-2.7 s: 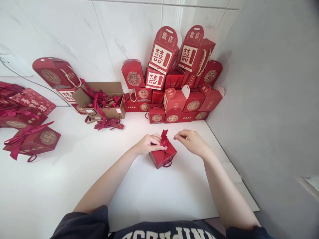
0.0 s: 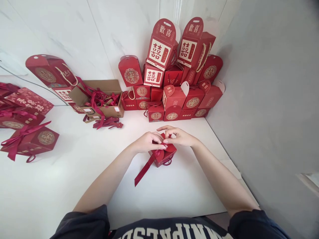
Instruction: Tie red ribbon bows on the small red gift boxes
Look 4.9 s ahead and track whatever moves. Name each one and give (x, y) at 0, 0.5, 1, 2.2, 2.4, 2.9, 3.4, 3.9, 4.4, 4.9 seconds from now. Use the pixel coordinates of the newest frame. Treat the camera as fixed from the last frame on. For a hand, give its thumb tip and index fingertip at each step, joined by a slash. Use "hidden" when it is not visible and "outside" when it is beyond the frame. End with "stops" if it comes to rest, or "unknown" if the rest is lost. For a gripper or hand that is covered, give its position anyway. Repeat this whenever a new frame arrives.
red satin ribbon: (155, 156) (154, 154) (159, 149) (163, 149) (163, 147) (163, 147) (162, 147) (162, 147) (161, 147) (168, 141)
left hand: (166, 149)/(165, 150) (164, 147)/(165, 147) (164, 151)/(165, 152) (158, 143)/(159, 144) stops
right hand: (164, 140)/(167, 143) (173, 158)/(170, 162) (169, 138)/(164, 137) (169, 139)/(167, 138) (168, 140)/(164, 138) (168, 141)/(162, 141) (168, 142)/(161, 139) (168, 142)/(163, 134) (167, 142)/(162, 139) (184, 139)/(181, 133)

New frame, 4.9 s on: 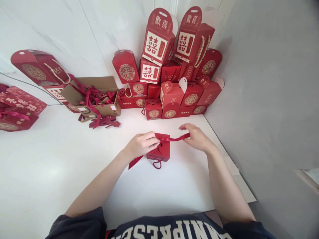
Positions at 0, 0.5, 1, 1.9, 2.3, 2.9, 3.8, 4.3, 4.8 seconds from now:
small red gift box: (159, 148) (159, 148) (157, 148) (157, 148) (156, 149) (155, 151) stops
red satin ribbon: (166, 139) (164, 140) (159, 142) (157, 145) stops
left hand: (157, 143)/(158, 143) (157, 143)/(160, 143) (153, 142)/(153, 136) (144, 147)/(141, 152) (143, 149)/(144, 152) (154, 145)/(154, 149) (158, 151)/(157, 151) (159, 148)/(157, 150) (157, 149)/(155, 148)
right hand: (183, 137)/(179, 131) (169, 138)/(173, 145) (170, 142)/(176, 147) (170, 144)/(175, 150) (169, 144)/(173, 149) (167, 145)/(170, 149) (161, 147)/(154, 146) (159, 142)/(159, 145) (161, 143)/(161, 147)

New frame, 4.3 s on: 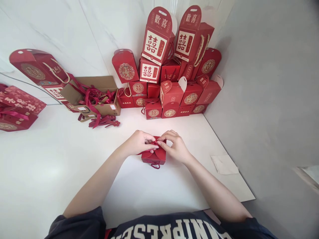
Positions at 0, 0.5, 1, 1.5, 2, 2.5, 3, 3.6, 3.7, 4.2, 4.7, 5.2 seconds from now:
left hand: (158, 147)/(157, 149) (157, 148)/(155, 147) (157, 146)/(151, 144) (156, 139)/(152, 144) (156, 138)/(151, 143) (156, 137)/(152, 143) (154, 148)/(158, 142) (150, 146)/(153, 149) (150, 146)/(153, 149) (151, 147)/(149, 145) (151, 142)/(149, 149) (147, 144)/(144, 149)
right hand: (159, 141)/(158, 144) (161, 142)/(161, 146) (158, 144)/(157, 144) (157, 143)/(156, 144) (157, 144)/(158, 144) (161, 148)/(157, 149) (158, 147)/(156, 148) (159, 143)/(154, 143) (157, 145)/(153, 145) (157, 145)/(155, 146) (157, 146)/(155, 146) (162, 144)/(160, 146)

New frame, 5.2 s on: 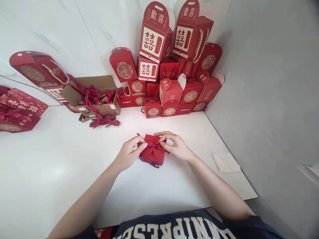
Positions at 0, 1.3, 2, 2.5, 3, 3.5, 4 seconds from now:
left hand: (146, 143)/(144, 149) (138, 151)/(150, 150) (143, 145)/(148, 145) (150, 143)/(146, 148) (149, 139)/(143, 148) (146, 137)/(144, 146) (146, 136)/(149, 145)
right hand: (161, 143)/(159, 145) (158, 141)/(155, 140) (158, 140)/(159, 145) (159, 140)/(162, 147) (158, 139)/(162, 147) (160, 138)/(165, 146) (168, 136)/(169, 149)

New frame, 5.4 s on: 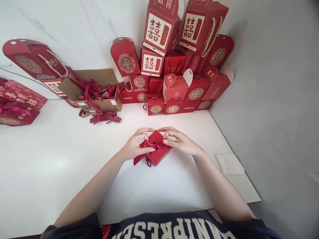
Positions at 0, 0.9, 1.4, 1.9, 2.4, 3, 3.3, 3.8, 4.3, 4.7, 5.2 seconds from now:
red satin ribbon: (156, 145) (154, 147) (155, 149) (155, 151) (156, 152) (156, 151) (157, 149) (156, 148) (156, 148) (154, 148) (157, 146)
left hand: (154, 150)/(148, 147) (146, 149)/(141, 143) (146, 155)/(141, 165) (144, 157)/(138, 166) (150, 161)/(148, 160) (147, 156)/(146, 156) (148, 155)/(151, 153) (148, 151)/(146, 151) (147, 151)/(148, 150) (148, 148)/(151, 149) (140, 151)/(148, 147)
right hand: (164, 140)/(163, 142) (163, 140)/(167, 149) (163, 141)/(166, 149) (163, 139)/(169, 149) (160, 145)/(164, 151) (161, 144)/(165, 151) (161, 144)/(163, 150) (162, 143)/(164, 149) (162, 143)/(163, 148) (154, 148)/(154, 146) (154, 139)/(155, 143)

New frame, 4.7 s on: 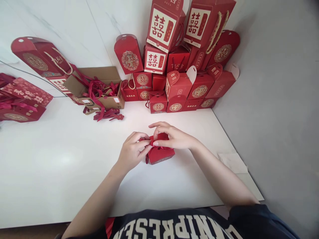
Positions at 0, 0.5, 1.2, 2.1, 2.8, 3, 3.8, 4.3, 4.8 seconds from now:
left hand: (151, 145)/(153, 145) (143, 147)/(150, 144) (153, 148)/(154, 146) (154, 143)/(151, 149) (159, 146)/(151, 153) (157, 145)/(151, 153) (154, 146)/(154, 140) (155, 155)/(153, 152) (156, 146)/(149, 154)
right hand: (156, 144)/(156, 143) (157, 135)/(157, 140) (160, 133)/(158, 136) (165, 141)/(165, 147) (162, 142)/(165, 150) (161, 147)/(170, 152) (166, 143)/(170, 149) (165, 144)/(170, 149) (166, 144)/(168, 151)

